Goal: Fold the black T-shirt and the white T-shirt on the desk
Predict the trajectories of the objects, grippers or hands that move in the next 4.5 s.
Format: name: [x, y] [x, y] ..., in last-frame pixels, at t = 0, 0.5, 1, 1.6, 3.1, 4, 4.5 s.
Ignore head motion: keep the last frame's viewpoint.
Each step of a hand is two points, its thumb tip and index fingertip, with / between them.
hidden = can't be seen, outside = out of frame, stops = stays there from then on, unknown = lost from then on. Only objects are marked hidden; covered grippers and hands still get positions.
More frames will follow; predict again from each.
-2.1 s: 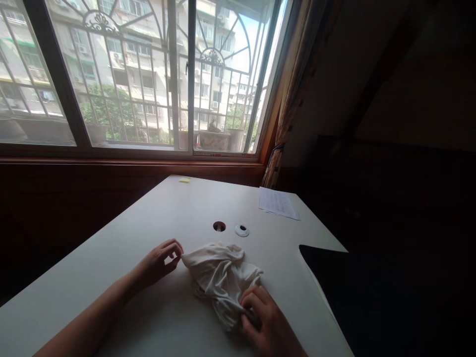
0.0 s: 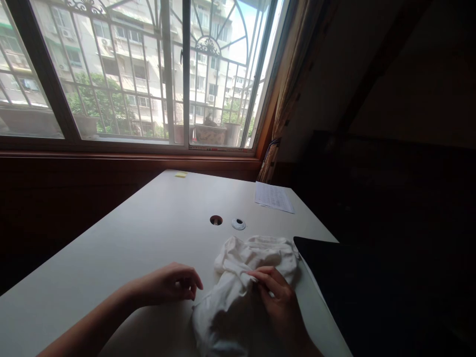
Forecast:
white T-shirt: [242, 293] [243, 292] [226, 253] [210, 302] [194, 278] [213, 256] [214, 268]
left hand: [195, 298]/[203, 291] [208, 320]/[216, 314] [159, 230]/[160, 230] [172, 247]/[174, 244] [135, 217]/[133, 216] [134, 214]/[133, 214] [160, 225]/[163, 227]
right hand: [258, 280]/[248, 275] [267, 272]/[260, 265] [290, 280]/[286, 270] [247, 300]/[240, 295] [243, 312]/[239, 287] [309, 271]/[307, 267] [298, 268]/[300, 260]

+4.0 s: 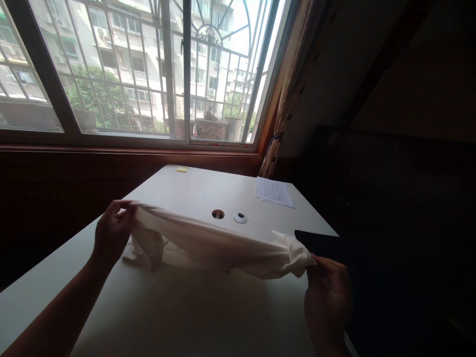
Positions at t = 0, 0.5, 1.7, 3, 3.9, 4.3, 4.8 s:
white T-shirt: [216, 248] [217, 259] [245, 266] [238, 263] [230, 266] [219, 278] [213, 294]
left hand: [136, 206]/[135, 207] [163, 217]/[165, 220] [190, 265]/[197, 254] [199, 266]/[201, 273] [185, 232]/[189, 241] unknown
right hand: [310, 262]/[309, 259] [299, 259]/[301, 252] [298, 265]/[293, 261] [251, 277]/[248, 251] [249, 282]/[243, 271] [271, 296]/[266, 293] [258, 263]/[252, 266]

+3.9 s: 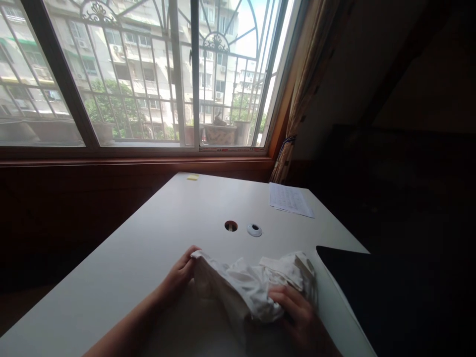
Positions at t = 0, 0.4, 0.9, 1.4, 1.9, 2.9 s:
white T-shirt: [249, 293] [238, 309] [232, 325] [225, 317] [249, 310] [224, 333]
right hand: [271, 312]/[263, 298] [300, 336]/[294, 334] [279, 290]/[273, 291] [338, 297]/[325, 305] [357, 271]/[345, 277] [360, 300]/[351, 300]

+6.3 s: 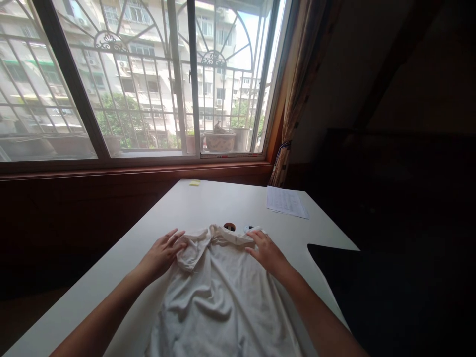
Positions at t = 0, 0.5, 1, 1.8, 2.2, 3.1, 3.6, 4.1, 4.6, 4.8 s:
white T-shirt: [219, 297] [216, 286] [224, 274] [214, 288] [206, 295] [209, 304] [211, 298] stops
right hand: [250, 249]/[246, 236] [260, 234]/[259, 237] [276, 221]/[278, 217] [243, 254]/[240, 242] [242, 273]/[239, 268] [229, 260]/[226, 256] [230, 239]/[234, 240] [230, 242]/[233, 239] [241, 240]/[237, 238] [240, 241]/[235, 240]

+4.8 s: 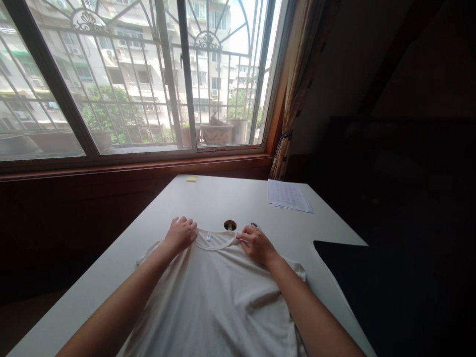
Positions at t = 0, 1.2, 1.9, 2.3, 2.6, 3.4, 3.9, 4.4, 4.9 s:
left hand: [197, 231]/[195, 232] [201, 231]/[203, 229] [154, 252]/[154, 251] [142, 239]/[139, 239] [137, 248]/[140, 236] [151, 252]/[153, 240] [154, 257]/[157, 251] [151, 269]/[148, 272] [123, 259]/[122, 259]
right hand: [243, 241]/[237, 240] [246, 240]/[237, 237] [252, 241]/[242, 235] [252, 241]/[243, 235] [253, 241]/[244, 235] [253, 240]/[245, 236] [253, 240]/[245, 236] [198, 257]/[193, 251] [186, 268]/[182, 258]

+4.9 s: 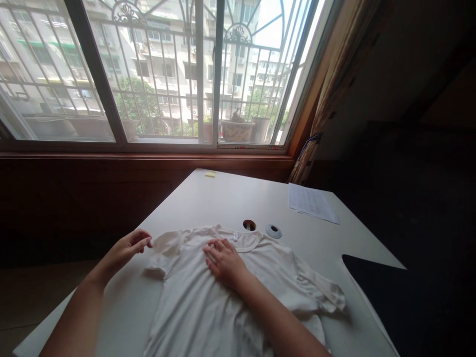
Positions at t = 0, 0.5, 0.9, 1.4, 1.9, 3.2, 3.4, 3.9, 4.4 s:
white T-shirt: [234, 300] [235, 301] [235, 302] [234, 301] [233, 303] [234, 299] [233, 299] [231, 295] [236, 288]
left hand: [153, 242]/[150, 242] [160, 240]/[155, 243] [145, 240]/[149, 232] [168, 237]/[173, 234] [195, 258]/[203, 245] [196, 250]/[201, 240] [208, 249]/[213, 240] [217, 236]/[216, 222] [222, 229]/[221, 216]
right hand: [207, 261]/[203, 250] [208, 261]/[204, 250] [209, 265]/[204, 252] [304, 269]/[304, 270] [332, 274]/[336, 281] [310, 278]/[303, 266] [278, 267]/[274, 253] [254, 242]/[256, 228] [258, 232]/[261, 220]

